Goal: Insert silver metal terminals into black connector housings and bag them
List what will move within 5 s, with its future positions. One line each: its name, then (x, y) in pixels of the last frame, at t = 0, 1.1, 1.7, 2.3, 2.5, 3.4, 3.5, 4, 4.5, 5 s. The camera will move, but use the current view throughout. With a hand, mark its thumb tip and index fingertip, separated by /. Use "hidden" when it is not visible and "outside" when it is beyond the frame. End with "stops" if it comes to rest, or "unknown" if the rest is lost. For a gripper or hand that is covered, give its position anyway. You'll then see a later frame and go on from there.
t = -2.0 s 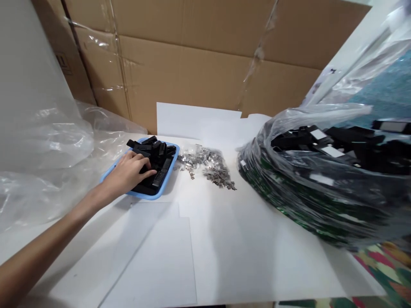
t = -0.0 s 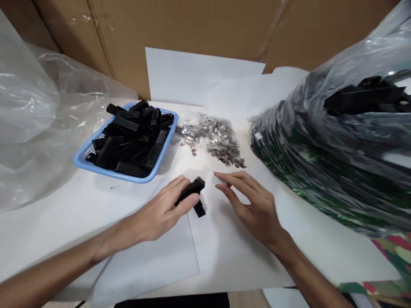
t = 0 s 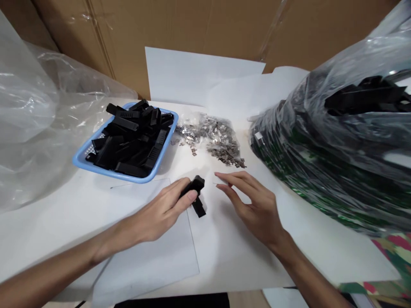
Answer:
black connector housing: (193, 187) (196, 199) (194, 199) (191, 188) (191, 187) (191, 180) (190, 180) (189, 186) (180, 180) (191, 190)
small white rectangular strip: (218, 181) (200, 199) (198, 199) (191, 189) (190, 187) hidden hidden hidden hidden hidden
silver metal terminal: hidden hidden hidden (194, 151) (196, 154) (203, 173) (201, 176) (203, 177) (191, 172) hidden
left hand: (199, 191)/(193, 203) (201, 205)/(203, 195) (197, 202)/(200, 194) (191, 193)/(193, 182) (190, 194)/(193, 182) (195, 188)/(193, 172) (195, 188)/(198, 176) (190, 197)/(191, 179) (186, 189)/(181, 177) (186, 199)/(193, 189)
right hand: (222, 185)/(214, 175) (205, 200)/(194, 195) (203, 199)/(194, 196) (198, 163)/(192, 152) (197, 165)/(193, 159) (204, 174)/(205, 175) (203, 176)/(204, 171) (205, 178)/(205, 179) (200, 185)/(186, 180) (199, 178)/(200, 180)

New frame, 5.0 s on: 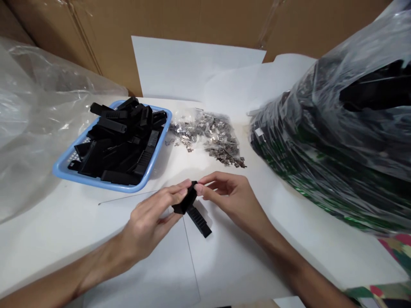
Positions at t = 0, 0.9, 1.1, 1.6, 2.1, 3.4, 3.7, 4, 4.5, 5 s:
black connector housing: (186, 199) (184, 193) (176, 184) (180, 190) (191, 233) (176, 200) (173, 203) (178, 198) (183, 191) (183, 195)
silver metal terminal: hidden hidden hidden hidden hidden hidden (190, 208) (199, 182) (191, 192) (193, 185)
left hand: (181, 209)/(188, 200) (185, 202)/(185, 191) (184, 188)/(170, 181) (185, 189)/(172, 191) (192, 235)/(189, 220) (188, 188)/(187, 182) (189, 193)/(185, 202) (186, 190)/(194, 192) (192, 186)/(199, 195) (195, 202)/(196, 185)
right hand: (195, 186)/(196, 187) (202, 189)/(191, 178) (199, 195)/(192, 177) (203, 194)/(197, 185) (211, 253)/(208, 258) (196, 212)/(187, 219) (202, 197)/(197, 205) (202, 185)/(207, 190) (194, 194)/(195, 197) (204, 189)/(194, 185)

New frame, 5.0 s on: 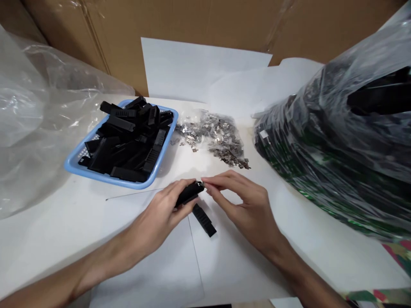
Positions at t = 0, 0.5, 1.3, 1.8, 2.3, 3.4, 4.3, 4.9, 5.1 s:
black connector housing: (189, 192) (192, 196) (197, 200) (189, 198) (190, 197) (181, 190) (198, 196) (196, 192) (197, 192)
silver metal terminal: hidden hidden hidden hidden hidden hidden (221, 171) (211, 176) (211, 177)
left hand: (201, 199)/(202, 183) (196, 203)/(199, 182) (195, 210)/(203, 186) (198, 204)/(203, 188) (195, 205)/(206, 190) (190, 180)/(194, 182) (195, 187)/(202, 186) (195, 202)/(197, 189) (196, 203)/(197, 192)
right hand: (211, 187)/(201, 182) (207, 190)/(207, 177) (202, 193)/(206, 200) (205, 194)/(198, 188) (204, 196)/(196, 188) (218, 179)/(212, 164) (221, 171)/(222, 169) (216, 177)/(211, 174) (217, 178)/(210, 175)

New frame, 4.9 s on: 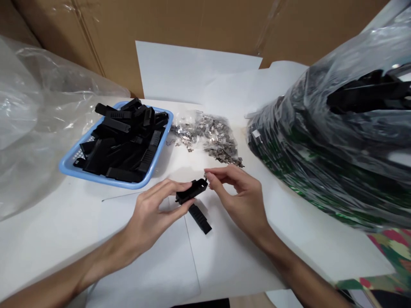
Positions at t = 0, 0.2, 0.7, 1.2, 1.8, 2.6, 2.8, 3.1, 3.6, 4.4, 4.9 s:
black connector housing: (191, 191) (192, 191) (187, 186) (186, 182) (188, 174) (183, 198) (183, 200) (184, 200) (186, 200) (177, 188) (179, 197)
left hand: (191, 201)/(192, 188) (192, 201)/(192, 190) (188, 195)/(183, 180) (180, 193)/(163, 180) (180, 170)/(164, 173) (190, 204)/(203, 189) (190, 204)/(204, 189) (189, 206)/(204, 190) (190, 207)/(207, 189) (191, 186)/(193, 180) (190, 202)/(192, 176)
right hand: (210, 176)/(205, 173) (211, 177)/(204, 174) (198, 193)/(196, 182) (199, 191)/(205, 179) (199, 178)/(206, 183) (198, 195)/(202, 158) (198, 197)/(201, 162) (198, 199)/(200, 160) (200, 199)/(201, 158) (203, 191)/(191, 178) (205, 207)/(196, 197)

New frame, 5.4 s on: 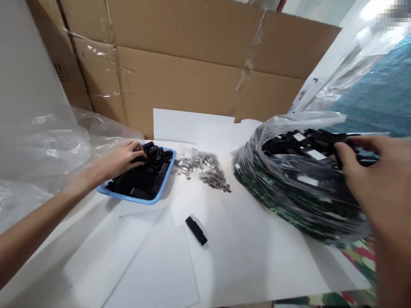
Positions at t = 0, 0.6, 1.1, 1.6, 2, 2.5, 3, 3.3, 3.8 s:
black connector housing: (196, 230) (197, 219) (185, 202) (191, 215) (193, 217) (194, 217) (193, 215) (193, 214) (190, 210)
small white rectangular strip: hidden hidden (186, 228) (202, 208) (195, 215) (195, 216) (192, 215) (189, 215) hidden
left hand: (145, 161)/(145, 160) (199, 219)/(195, 221) (185, 196)/(187, 200) (195, 219)/(195, 212) (196, 223)/(193, 218) (194, 223)/(195, 215) (191, 218)/(196, 207) (192, 221)/(196, 208) (193, 215)/(191, 206)
right hand: (329, 141)/(348, 137) (212, 215)/(207, 215) (184, 231)/(187, 231) (204, 211)/(201, 207) (200, 219)/(190, 210) (199, 217)/(192, 209) (227, 189)/(230, 189) (232, 187)/(235, 190) (237, 190)/(237, 193)

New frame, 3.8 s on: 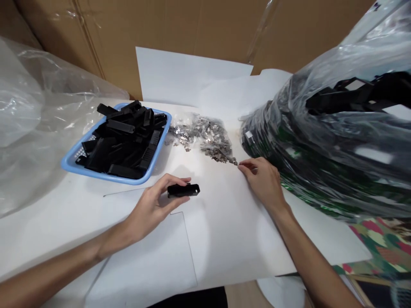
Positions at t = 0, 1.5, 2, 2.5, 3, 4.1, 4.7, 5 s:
black connector housing: (184, 191) (184, 199) (185, 202) (184, 201) (185, 202) (179, 193) (173, 193) (177, 194)
silver metal terminal: (236, 164) (204, 188) (195, 191) (195, 188) hidden hidden hidden hidden
left hand: (188, 197)/(185, 186) (186, 203)/(194, 190) (187, 205)/(194, 191) (186, 204)/(190, 190) (185, 207)/(193, 188) (186, 191)/(193, 186) (180, 191)/(185, 193) (180, 197)/(184, 187)
right hand: (241, 163)/(240, 166) (204, 191)/(203, 186) (199, 195)/(198, 196) (202, 194)/(196, 190) (197, 201)/(194, 186) (197, 196)/(192, 180) (192, 195)/(181, 191) (186, 163)/(181, 153)

